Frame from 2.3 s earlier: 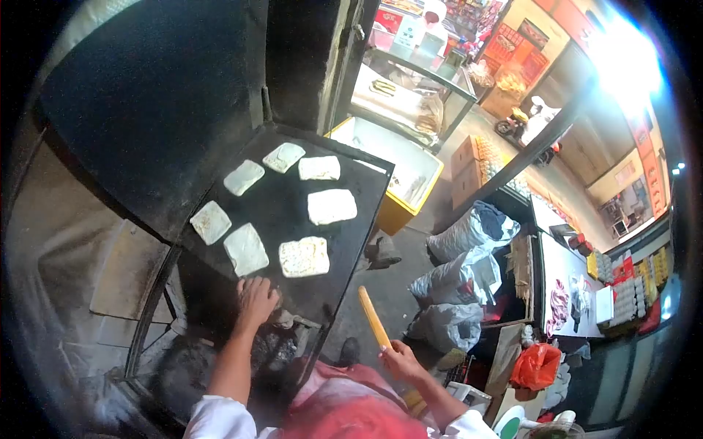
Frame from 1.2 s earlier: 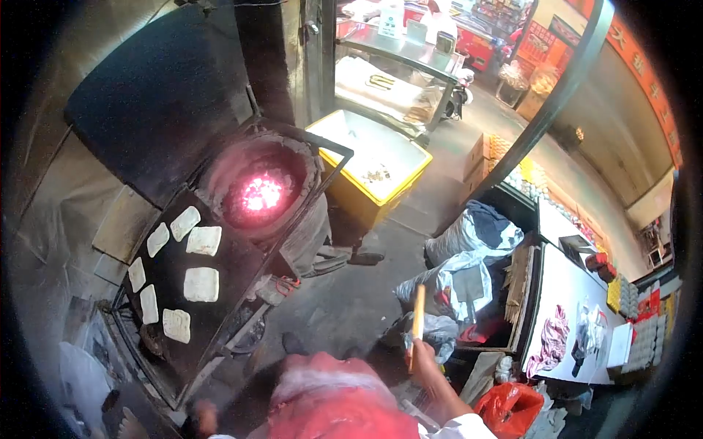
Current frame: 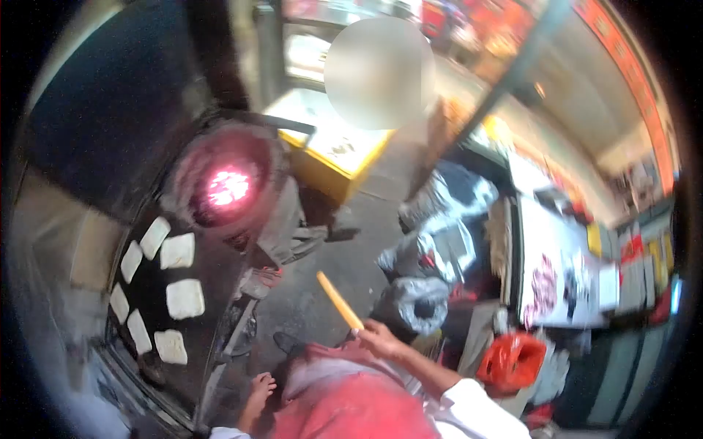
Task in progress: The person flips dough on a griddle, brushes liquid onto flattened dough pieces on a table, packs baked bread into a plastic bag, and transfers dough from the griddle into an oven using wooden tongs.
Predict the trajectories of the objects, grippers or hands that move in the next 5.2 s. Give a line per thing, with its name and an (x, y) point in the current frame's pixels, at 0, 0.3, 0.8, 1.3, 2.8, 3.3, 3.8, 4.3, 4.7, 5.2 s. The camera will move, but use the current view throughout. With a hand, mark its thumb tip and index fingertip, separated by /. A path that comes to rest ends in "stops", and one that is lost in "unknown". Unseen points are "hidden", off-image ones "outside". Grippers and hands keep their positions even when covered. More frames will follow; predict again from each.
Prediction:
wooden tongs: (342, 304) (472, 279) (512, 286) (545, 260) hidden hidden hidden hidden hidden hidden
clear plastic bag: hidden hidden hidden hidden (383, 3) (383, 3) (383, 3) (380, 7) (388, 4) (409, 6)
left hand: (268, 376)/(269, 374) (295, 357)/(295, 355) (325, 333)/(325, 331) (319, 330)/(319, 330) (354, 187)/(353, 191) (358, 183)/(356, 188) (362, 179)/(360, 186) (370, 172)/(372, 177) (367, 173)/(367, 180) (381, 78)/(377, 82)
right hand: (355, 332)/(355, 330) (466, 297)/(460, 296) (507, 298)/(501, 301) (524, 273)/(536, 267) (425, 10)/(421, 13) (423, 8)/(419, 12) (407, 7)/(407, 11) (387, 7)/(390, 15) (396, 1)/(396, 2) outside

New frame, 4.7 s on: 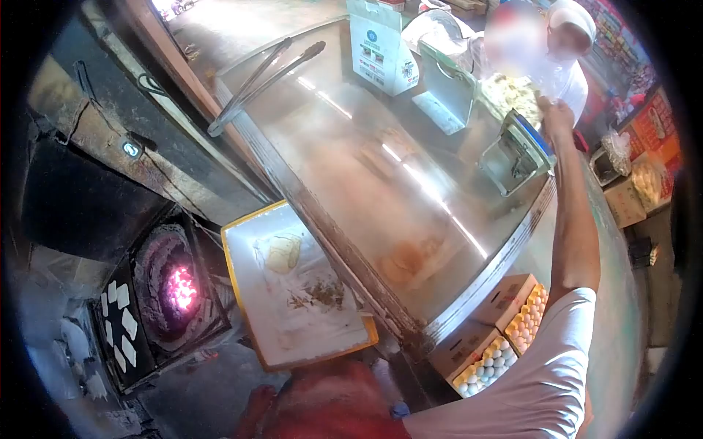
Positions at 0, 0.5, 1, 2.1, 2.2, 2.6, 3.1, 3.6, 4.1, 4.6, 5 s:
clear plastic bag: (513, 97) (504, 257) (248, 377) (259, 357) (256, 351) (260, 345) (244, 354) (251, 355) (259, 360) (242, 346) (238, 344)
pale speckled flatbread: hidden hidden (287, 358) (272, 344) (270, 338) (275, 333) (281, 360) (304, 285) stops
left hand: (270, 388)/(272, 388) (285, 370)/(296, 357) (229, 368)/(217, 342) (241, 360)/(249, 358) (239, 362)/(248, 360) (227, 363)/(233, 359) (208, 345)/(226, 344) (219, 360)/(224, 354) (231, 369)/(237, 367) (240, 372)/(248, 362) (237, 370)/(248, 361)
right hand: (538, 93)/(538, 94) (578, 226)/(572, 192) (275, 378)/(267, 371) (283, 366)/(271, 358) (269, 354)/(263, 342) (264, 353)/(265, 327) (253, 383)/(259, 347) (306, 324)/(315, 318) (378, 282)/(383, 281) (398, 235)/(411, 240) (382, 247)/(390, 252)

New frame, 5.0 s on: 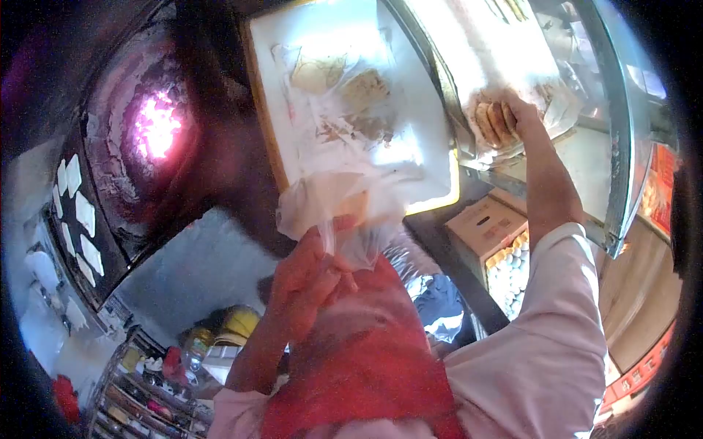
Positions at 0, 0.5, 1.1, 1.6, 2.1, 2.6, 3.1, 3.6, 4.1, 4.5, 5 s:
clear plastic bag: (341, 211) (345, 218) (369, 233) (381, 221) (383, 224) (368, 176) (352, 136) (362, 136) stops
golden brown flatbread: (507, 114) (484, 84) (332, 208) (363, 202) (376, 220) (368, 174) (361, 138) (366, 139) (377, 139) (382, 136) (373, 144)
left hand: (339, 271)/(348, 242) (307, 245)/(315, 230) (311, 239)/(337, 233) (334, 275)/(342, 260) (394, 273)/(405, 255) (351, 187)/(359, 178) (330, 129)/(334, 122) (347, 139)/(347, 130) (350, 140)/(351, 133) (341, 155)/(345, 147) (348, 164)/(349, 147)
right hand: (500, 93)/(500, 101) (480, 92)/(493, 81) (337, 239)/(340, 187) (380, 223)/(385, 200) (377, 238)/(364, 194) (365, 191)/(381, 158) (371, 146)/(375, 131) (372, 147)/(374, 136) (382, 141)/(388, 137) (389, 135)/(389, 126) (385, 150)/(384, 142)

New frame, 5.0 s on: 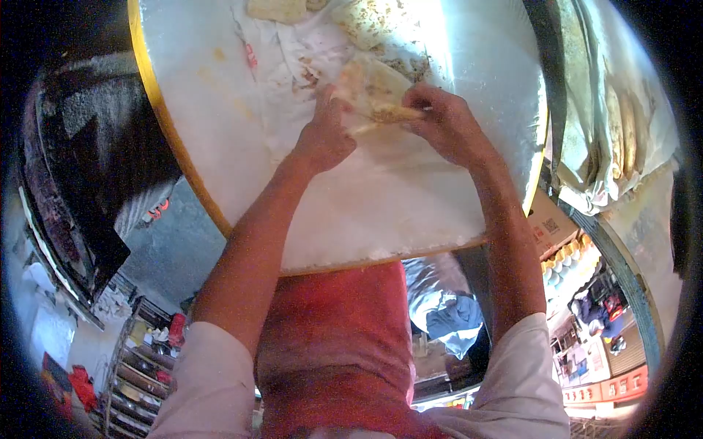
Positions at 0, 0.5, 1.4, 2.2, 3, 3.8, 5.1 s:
clear plastic bag: (368, 93) (360, 93) (359, 112) (375, 101) (380, 91) outside hidden
golden brown flatbread: (390, 111) (360, 101) (350, 131) (380, 87) hidden hidden hidden
left hand: (347, 139)/(348, 109) (362, 139)/(349, 100) (355, 81)/(342, 87) (356, 61)/(347, 73) (340, 86)/(335, 96) unknown
right hand: (412, 123)/(412, 109) (369, 118)/(372, 103) (371, 129)/(362, 122) (374, 126)/(383, 100) (397, 117)/(408, 108) (450, 306)/(527, 214) unknown

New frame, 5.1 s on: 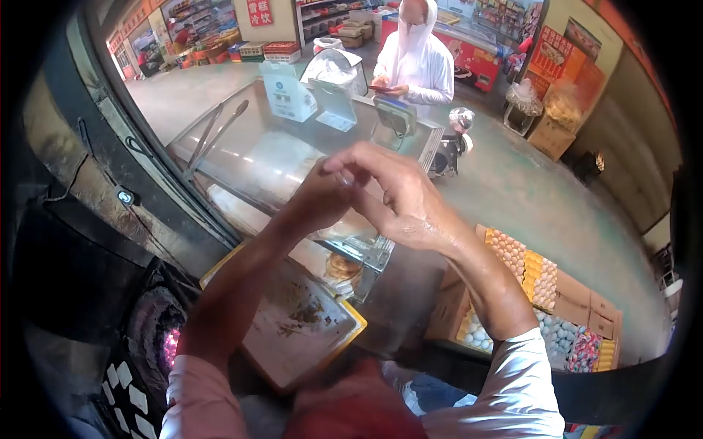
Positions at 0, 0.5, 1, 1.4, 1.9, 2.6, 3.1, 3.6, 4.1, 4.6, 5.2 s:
clear plastic bag: (349, 219) (361, 212) (360, 227) (354, 219) (359, 226) (362, 235) (367, 232) (363, 230) (435, 178) (463, 128) (453, 100)
left hand: (373, 180)/(375, 171) (353, 158)/(355, 164) (359, 196)/(374, 161) (320, 209)/(333, 187) (355, 197)/(358, 195) (360, 212)/(355, 205) (359, 203)/(359, 202) (351, 205)/(351, 204) (340, 234)/(341, 212) (367, 234)/(361, 204) (369, 237)/(359, 205)
right hand: (355, 180)/(342, 167) (382, 173)/(377, 178) (368, 191)/(361, 179) (380, 188)/(381, 189) (368, 192)/(371, 190) (365, 215)/(361, 198) (387, 200)/(378, 189) (381, 199)/(373, 200) (467, 135)/(460, 135) (482, 103)/(478, 102) (478, 102)/(476, 103)

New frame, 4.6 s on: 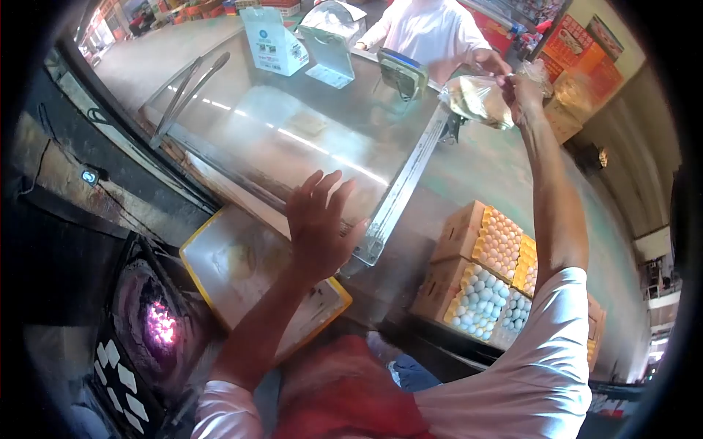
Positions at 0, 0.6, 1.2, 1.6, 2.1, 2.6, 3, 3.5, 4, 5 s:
clear plastic bag: (481, 101) (473, 67) hidden hidden hidden hidden hidden hidden hidden hidden
left hand: (358, 221)/(354, 184) (361, 224)/(351, 185) (246, 399)/(248, 398) (227, 423)/(229, 423) (224, 431)/(224, 428) outside outside outside outside outside
right hand: (508, 76)/(503, 75) (503, 75)/(500, 76) (376, 339)/(378, 340) (334, 434)/(341, 432) (308, 438)/(313, 433) outside outside outside (306, 423)/(309, 419) (278, 271)/(286, 270)

